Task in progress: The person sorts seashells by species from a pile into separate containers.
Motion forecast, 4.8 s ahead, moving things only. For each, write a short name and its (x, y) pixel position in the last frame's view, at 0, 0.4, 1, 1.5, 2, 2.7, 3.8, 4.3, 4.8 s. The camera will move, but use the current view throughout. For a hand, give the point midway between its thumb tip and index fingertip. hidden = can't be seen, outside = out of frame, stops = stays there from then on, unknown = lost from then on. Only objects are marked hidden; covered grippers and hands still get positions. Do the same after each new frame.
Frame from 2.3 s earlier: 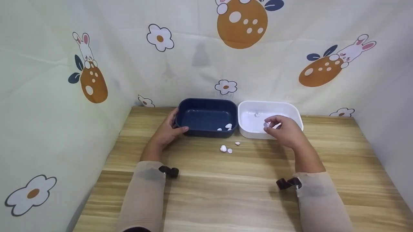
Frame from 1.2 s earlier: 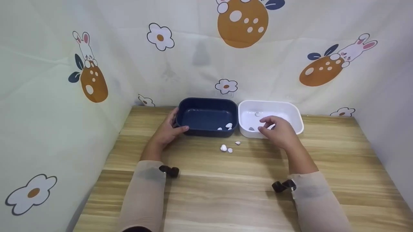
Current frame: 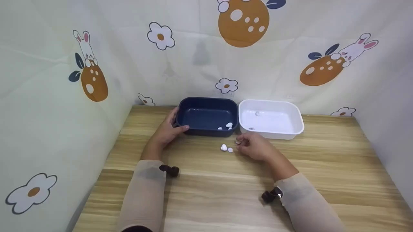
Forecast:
tiny cream seashell: (237, 142) (237, 145) (238, 147) (241, 140) (259, 127) (265, 121) hidden hidden hidden
right hand: (234, 147) (235, 149) (235, 151) (238, 144) (256, 131) (261, 124) (232, 145) (229, 154) (228, 156)

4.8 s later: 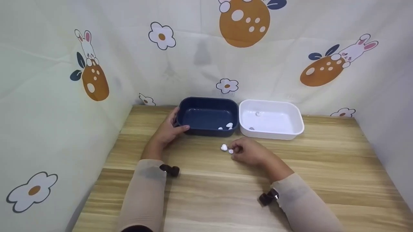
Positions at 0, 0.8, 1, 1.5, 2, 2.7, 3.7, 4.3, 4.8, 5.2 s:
small round pale seashell: (231, 151) (235, 148) (237, 142) (255, 127) (267, 121) hidden hidden hidden hidden hidden
right hand: (229, 156) (232, 151) (235, 145) (253, 130) (264, 124) (248, 127) (223, 143) (221, 151) stops

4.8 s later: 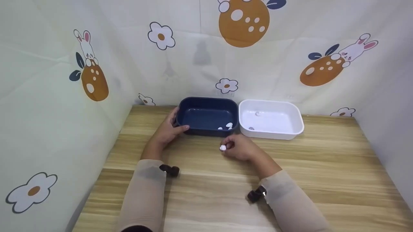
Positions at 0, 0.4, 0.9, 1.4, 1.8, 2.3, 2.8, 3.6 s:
larger white seashell: (223, 148) (223, 148) (223, 148) (223, 144) (224, 137) (224, 121) (217, 125) (217, 125)
right hand: (221, 152) (220, 152) (220, 151) (221, 149) (222, 141) (221, 125) (225, 121) (239, 127)

